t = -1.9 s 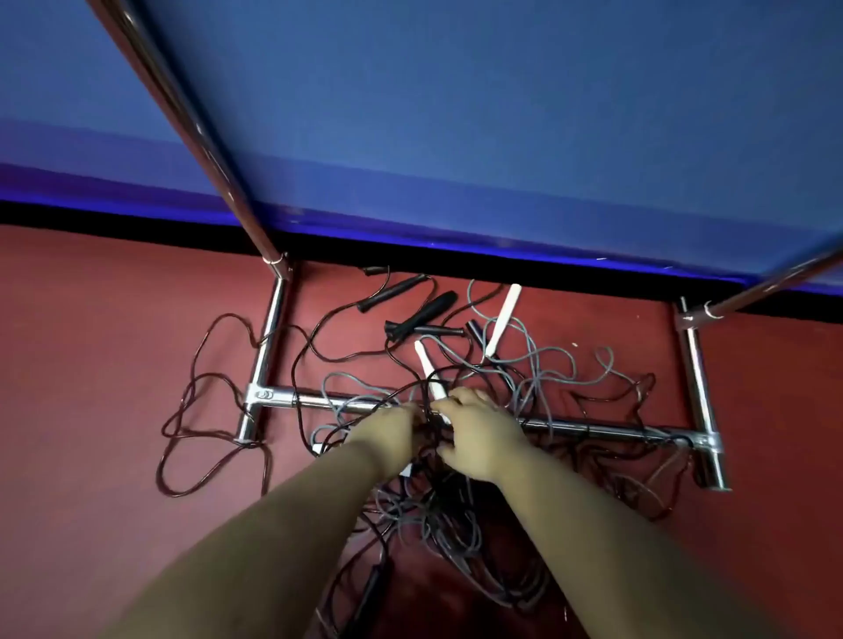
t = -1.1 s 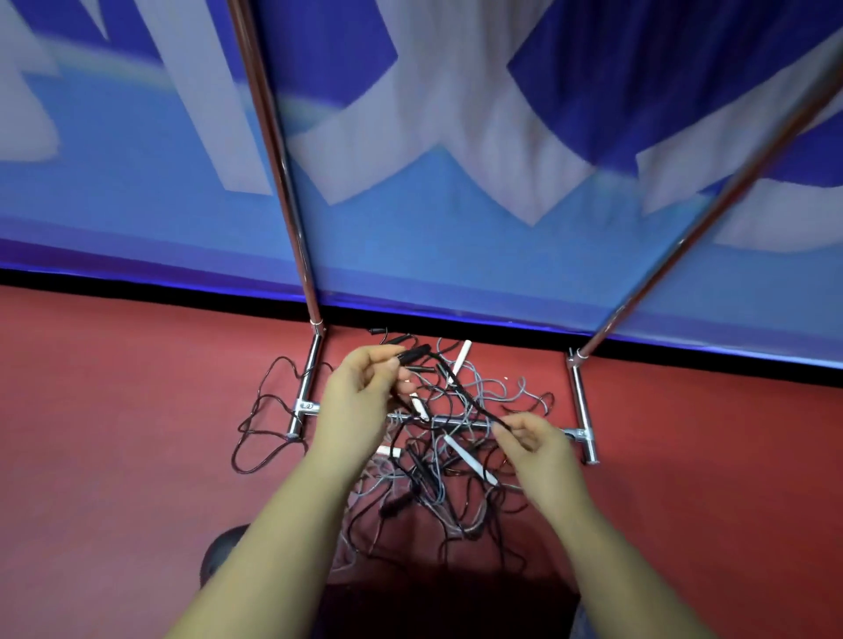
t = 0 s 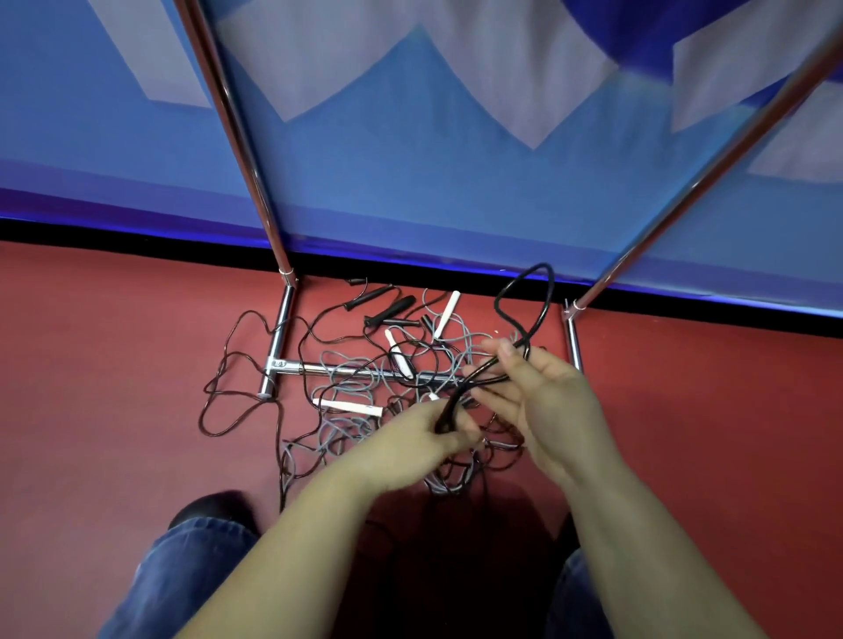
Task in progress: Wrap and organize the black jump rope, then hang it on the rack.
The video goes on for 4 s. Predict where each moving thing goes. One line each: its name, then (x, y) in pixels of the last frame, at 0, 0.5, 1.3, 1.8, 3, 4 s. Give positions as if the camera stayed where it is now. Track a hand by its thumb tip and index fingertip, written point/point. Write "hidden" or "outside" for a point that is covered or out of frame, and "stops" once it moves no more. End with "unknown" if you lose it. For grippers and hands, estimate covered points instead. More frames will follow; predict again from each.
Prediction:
black jump rope: (485, 373) (436, 398) (465, 413) (427, 415) stops
left hand: (480, 435)/(481, 434) (425, 363)/(444, 368) (474, 437)/(482, 448) (426, 357)/(437, 360) (427, 359)/(443, 348) (423, 362)/(429, 357)
right hand: (497, 345)/(480, 346) (440, 437)/(437, 425) (537, 341)/(532, 340) (444, 425)/(437, 414) (452, 411)/(448, 424) (449, 426)/(432, 414)

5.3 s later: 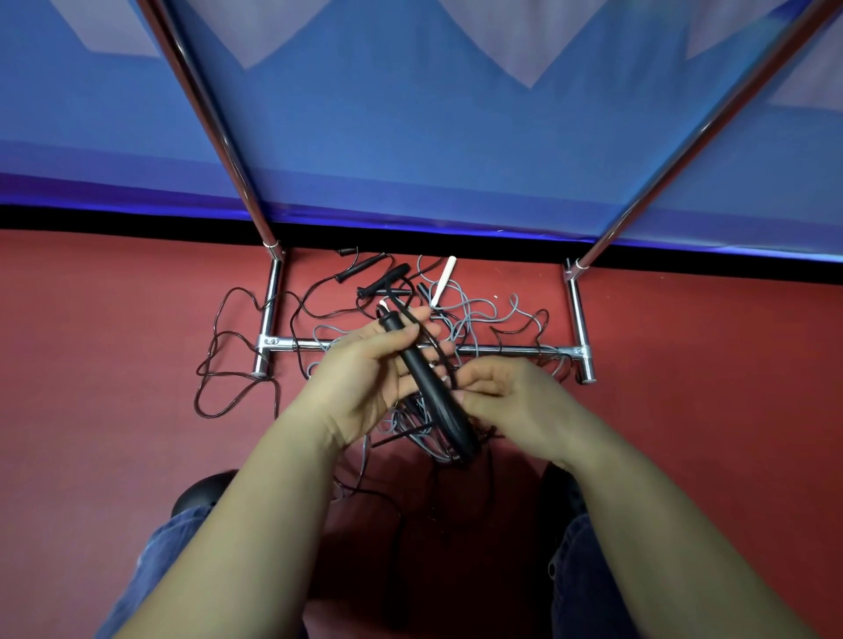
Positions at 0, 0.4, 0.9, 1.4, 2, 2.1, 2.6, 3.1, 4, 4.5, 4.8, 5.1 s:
black jump rope: (432, 385) (430, 383) (430, 392) (430, 385) (412, 400) (414, 396) (430, 383) (441, 369) (424, 394) (434, 380) (438, 376) (425, 391)
left hand: (420, 332)/(433, 314) (437, 399)/(449, 395) (421, 333)/(434, 323) (462, 401)/(472, 393) (415, 323)/(435, 330) (414, 322)/(435, 322) (457, 361)/(474, 351) (395, 345)/(416, 334) (418, 311)/(437, 312) (459, 368)/(475, 353) (452, 373)/(461, 373) (434, 336)/(446, 341)
right hand: (447, 397)/(440, 398) (520, 309)/(511, 309) (449, 407)/(436, 387) (507, 314)/(503, 319) (447, 404)/(442, 388) (455, 384)/(450, 381) (482, 328)/(482, 341) (517, 306)/(499, 323) (445, 386)/(439, 387) (488, 319)/(482, 327) (524, 291)/(507, 302) (462, 350)/(451, 333)

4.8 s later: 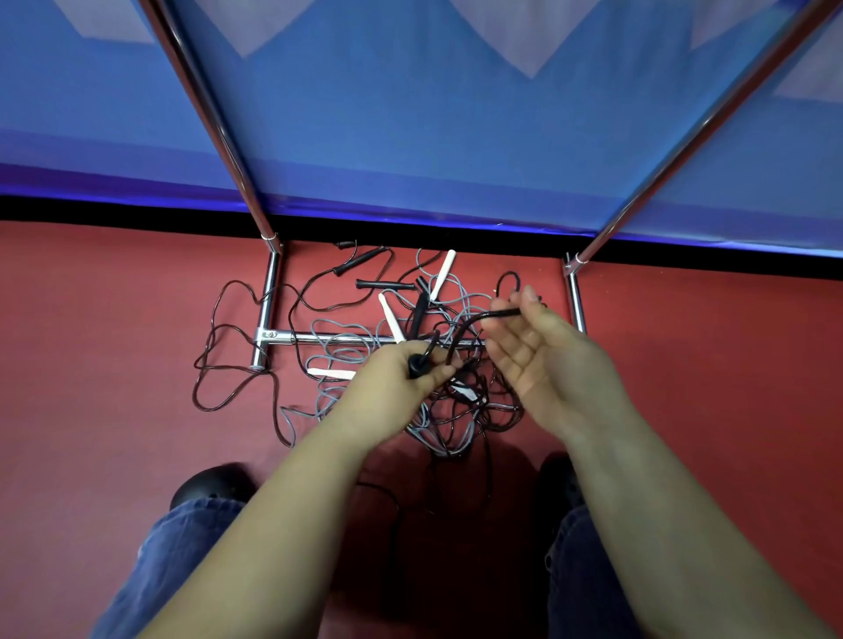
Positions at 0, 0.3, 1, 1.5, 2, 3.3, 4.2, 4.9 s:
black jump rope: (437, 369) (424, 384) (423, 380) (439, 367) (424, 389) (421, 385) (441, 425) (403, 446)
left hand: (451, 367)/(460, 367) (433, 329)/(445, 334) (427, 303)/(445, 300) (462, 363)/(475, 355) (436, 334)/(450, 337) (425, 320)/(438, 307) (500, 397)/(477, 405) (452, 423)/(469, 420)
right hand: (524, 284)/(507, 295) (461, 343)/(450, 326) (438, 386)/(450, 391) (497, 308)/(490, 312) (459, 367)/(449, 333) (457, 362)/(454, 368) (479, 319)/(447, 315) (449, 341)/(478, 389)

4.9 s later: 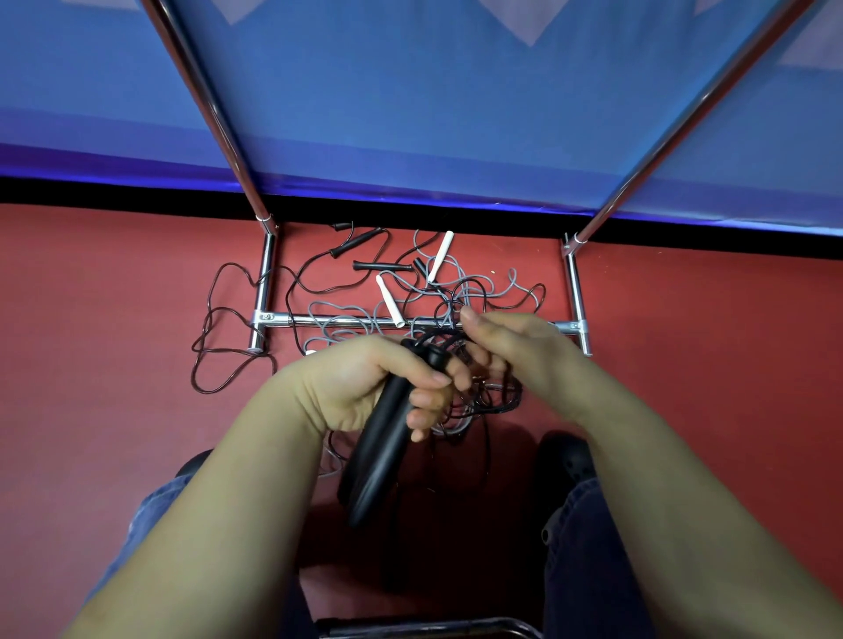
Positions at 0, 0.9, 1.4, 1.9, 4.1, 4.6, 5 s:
black jump rope: (402, 415) (451, 339) (424, 299) (352, 299) (633, 462) (498, 323) (476, 356)
left hand: (451, 390)/(468, 389) (453, 391)/(466, 385) (449, 323)/(466, 323) (383, 292)/(383, 297) (580, 516)/(550, 472) (400, 253)/(402, 284) (370, 244)/(388, 263)
right hand: (447, 312)/(476, 361) (537, 255)/(536, 301) (485, 284)/(477, 332) (421, 366)/(446, 397) (675, 319)/(649, 414) (539, 225)/(474, 272) (391, 338)/(406, 474)

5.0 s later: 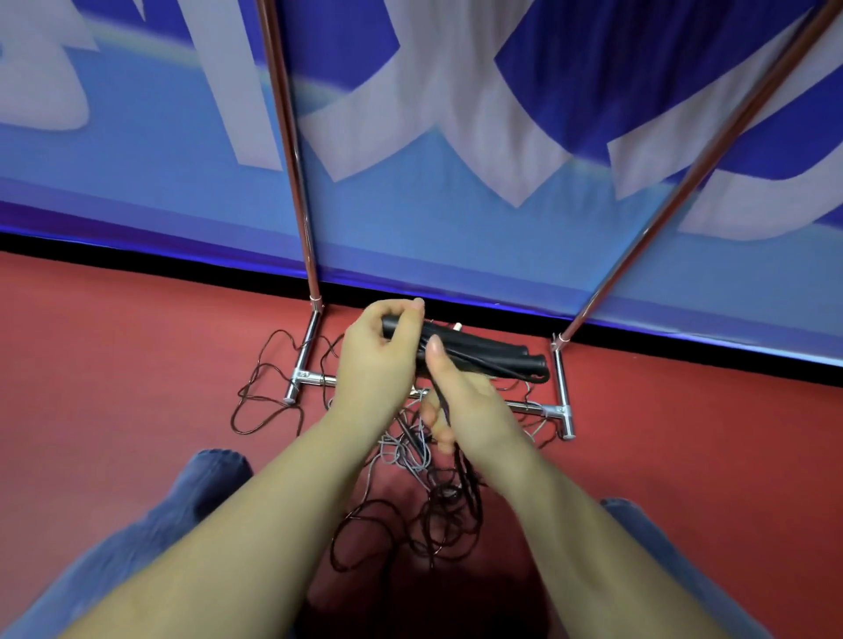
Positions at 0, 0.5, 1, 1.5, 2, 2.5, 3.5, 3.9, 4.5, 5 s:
black jump rope: (464, 356) (434, 429) (484, 410) (421, 369) (459, 426) (469, 367) (457, 425) (467, 381) (424, 367) (436, 403)
left hand: (418, 299)/(424, 311) (426, 367)/(411, 384) (454, 349)/(477, 372) (390, 310)/(387, 339) (453, 358)/(439, 385) (431, 322)/(438, 353) (452, 354)/(445, 374) (435, 322)/(442, 346) (388, 310)/(387, 337) (430, 348)/(418, 366)
right hand: (424, 339)/(424, 411) (425, 397)/(429, 398) (459, 363)/(453, 408) (389, 417)/(421, 447) (448, 373)/(463, 433) (461, 378)/(428, 403) (452, 385)/(473, 438) (466, 365)/(457, 405) (419, 412)/(430, 438) (445, 405)/(450, 411)

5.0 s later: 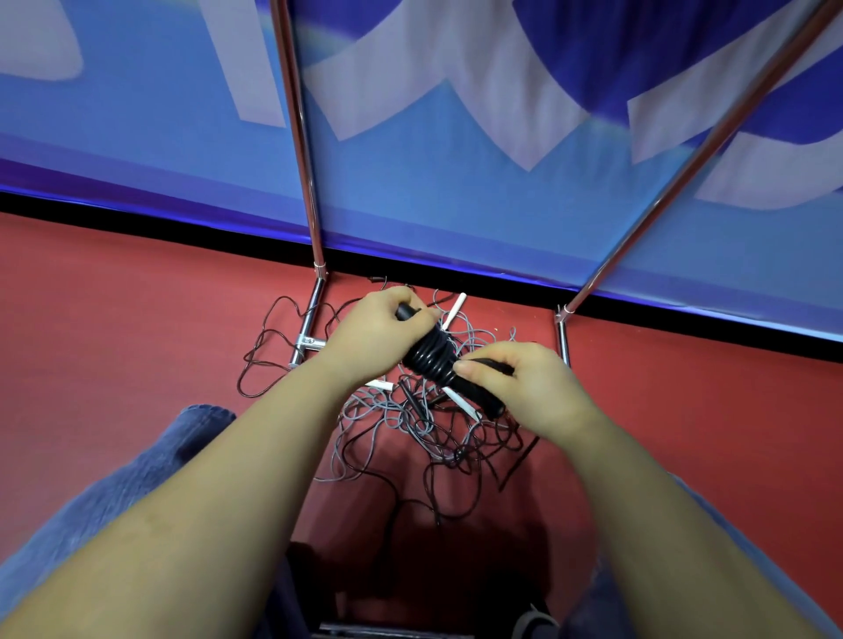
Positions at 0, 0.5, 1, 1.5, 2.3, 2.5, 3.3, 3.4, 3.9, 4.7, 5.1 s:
black jump rope: (444, 362) (461, 373) (485, 328) (476, 306) (446, 338) (459, 357) (464, 310) (460, 310) (441, 315) (468, 353) (471, 321)
left hand: (439, 308)/(427, 326) (454, 318)/(448, 332) (452, 292)/(450, 329) (432, 264)/(436, 291) (420, 287)/(409, 304) (450, 306)/(436, 324) (423, 274)/(425, 298) (412, 270)/(416, 296) (402, 261)/(398, 285) (450, 290)/(446, 311) (434, 265)/(446, 293)
right hand: (453, 364)/(457, 370) (464, 344)/(488, 395) (506, 305)/(493, 343) (489, 297)/(479, 330) (472, 351)/(482, 361) (479, 346)/(495, 362) (483, 327)/(465, 356) (470, 330)/(443, 360) (463, 351)/(474, 362) (492, 332)/(492, 386) (499, 334)/(493, 345)

